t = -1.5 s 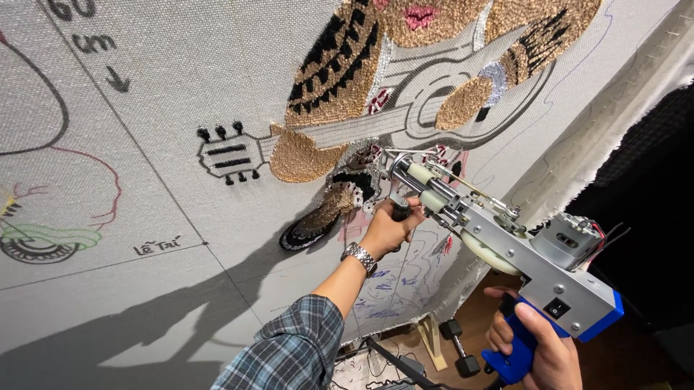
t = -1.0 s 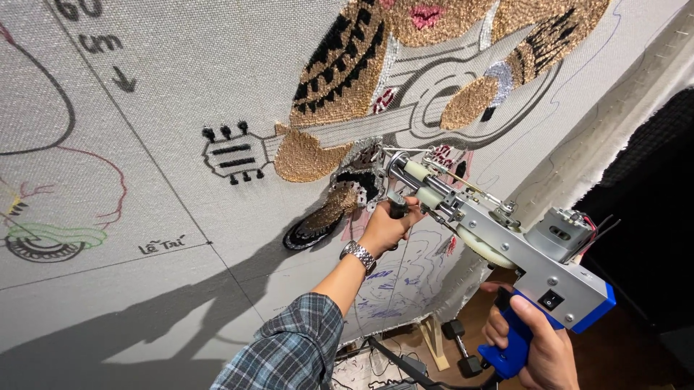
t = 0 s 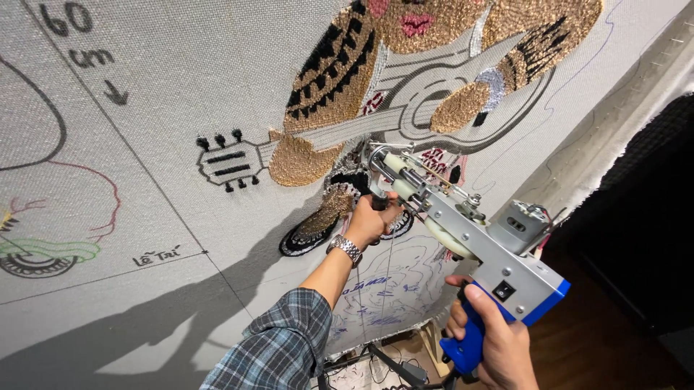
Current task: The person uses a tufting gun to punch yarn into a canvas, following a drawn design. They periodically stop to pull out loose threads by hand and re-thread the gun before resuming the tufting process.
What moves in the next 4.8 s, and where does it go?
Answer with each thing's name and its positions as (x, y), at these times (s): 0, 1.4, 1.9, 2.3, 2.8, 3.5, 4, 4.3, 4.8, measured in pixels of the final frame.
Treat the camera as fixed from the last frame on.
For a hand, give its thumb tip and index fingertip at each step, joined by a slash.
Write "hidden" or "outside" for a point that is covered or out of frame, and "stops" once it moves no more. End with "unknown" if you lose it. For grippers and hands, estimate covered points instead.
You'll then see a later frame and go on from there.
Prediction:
silver and blue tufting gun: (477, 241) (453, 233) (455, 236) (464, 239) (524, 267) (506, 254) (491, 242) (466, 236) (461, 235)
left hand: (402, 207)/(397, 199) (384, 189)/(381, 205) (385, 190)/(385, 202) (393, 194)/(389, 195) (430, 220)/(428, 225) (420, 219)/(417, 218) (412, 213)/(407, 211) (394, 203)/(393, 198) (387, 198)/(388, 196)
right hand: (471, 288)/(450, 281) (445, 277)/(428, 282) (439, 281)/(430, 281) (455, 287)/(444, 277) (530, 322)/(499, 304) (510, 306)/(483, 294) (489, 293)/(470, 285) (457, 282)/(438, 278) (454, 278)/(437, 283)

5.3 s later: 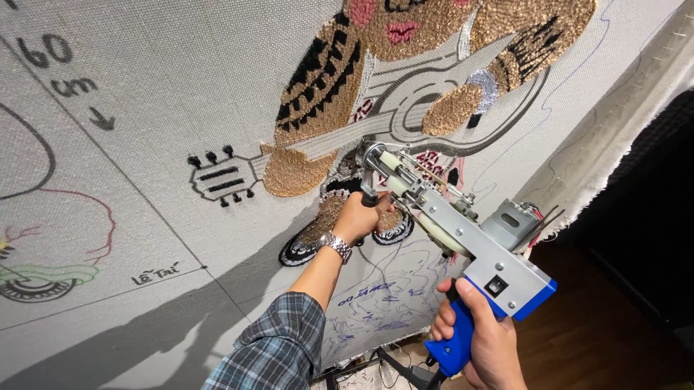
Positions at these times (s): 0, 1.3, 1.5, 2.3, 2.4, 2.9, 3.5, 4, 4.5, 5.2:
silver and blue tufting gun: (468, 239) (558, 267) (559, 270) (550, 269) (550, 270) (553, 273) (537, 263) (521, 252) (515, 258) (507, 263)
left hand: (393, 198)/(394, 202) (359, 162)/(375, 165) (366, 162)/(375, 163) (385, 206)/(379, 205) (387, 195)/(379, 185) (378, 193)/(371, 137) (372, 201)/(361, 171) (429, 234)/(418, 219) (419, 230)/(418, 226) (420, 234)/(415, 234)
right hand: (463, 281)/(445, 287) (575, 327)/(533, 305) (573, 328)/(534, 308) (566, 328)/(529, 308) (566, 328)/(528, 309) (571, 328)/(529, 307) (563, 314)/(520, 297) (548, 305)/(509, 292) (536, 312)/(501, 299) (519, 312)/(487, 301)

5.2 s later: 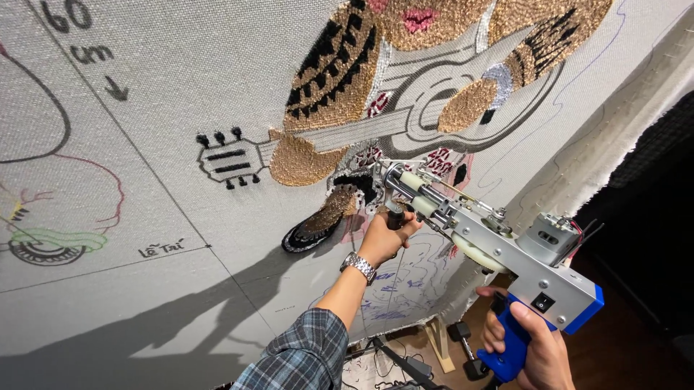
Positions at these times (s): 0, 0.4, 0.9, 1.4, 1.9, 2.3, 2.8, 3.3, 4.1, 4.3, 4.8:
silver and blue tufting gun: (505, 255) (498, 252) (459, 239) (447, 241) (448, 237) (455, 236) (454, 249) (427, 248) (444, 249) (479, 258) (534, 270)
left hand: (419, 224)/(413, 224) (414, 220)/(408, 220) (380, 207)/(377, 212) (358, 205)/(343, 206) (351, 199)/(339, 200) (354, 197)/(346, 198) (364, 200)/(348, 205) (367, 198)/(349, 211) (376, 202)/(361, 209) (406, 213)/(399, 203) (438, 219)/(437, 228)
right hand: (515, 304)/(483, 292) (498, 301)/(472, 292) (452, 289)/(427, 285) (425, 292)/(412, 288) (433, 287)/(418, 292) (438, 283)/(421, 289) (431, 296)/(419, 291) (414, 303)/(416, 296) (433, 302)/(437, 290) (466, 308)/(466, 290) (533, 324)/(513, 297)

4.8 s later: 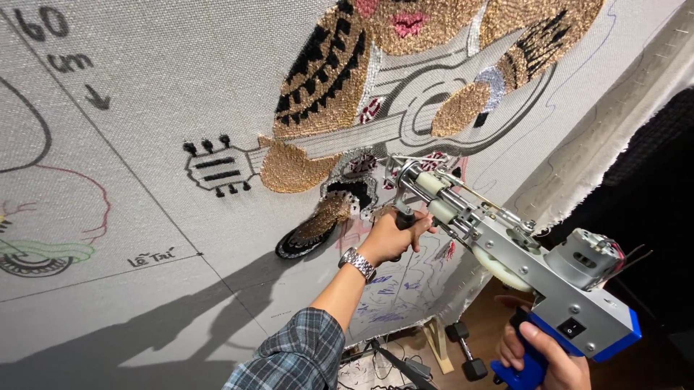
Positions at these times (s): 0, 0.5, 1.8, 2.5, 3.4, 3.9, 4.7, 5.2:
silver and blue tufting gun: (526, 271) (512, 273) (459, 244) (440, 239) (444, 240) (488, 255) (542, 263) (547, 265)
left hand: (429, 220)/(429, 229) (419, 227)/(416, 235) (380, 214)/(382, 214) (357, 204)/(343, 219) (365, 199)/(352, 214) (398, 216)/(399, 201) (357, 161)/(377, 166) (388, 202)/(386, 202)
right hand: (525, 325)/(505, 298) (511, 328)/(492, 304) (448, 303)/(428, 287) (420, 297)/(404, 295) (426, 300)/(414, 297) (479, 320)/(455, 298) (547, 336)/(519, 304) (552, 336)/(524, 305)

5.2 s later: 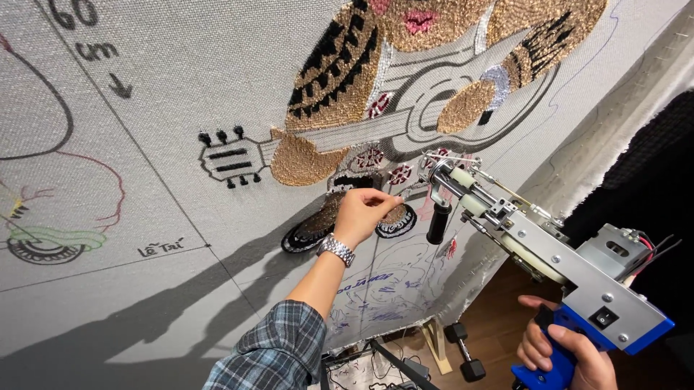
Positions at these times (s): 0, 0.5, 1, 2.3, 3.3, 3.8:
silver and blue tufting gun: (551, 260) (549, 271) (551, 275) (409, 230) (338, 260) (330, 267)
left hand: (396, 198)/(394, 198) (379, 170)/(375, 143) (374, 147)/(371, 137) (344, 242)/(341, 251) (274, 273)/(273, 271) (269, 276)/(268, 277)
right hand: (556, 328)/(528, 299) (550, 336)/(524, 307) (553, 349)/(525, 314) (467, 282)/(442, 268) (434, 169)/(420, 167) (444, 166)/(423, 155)

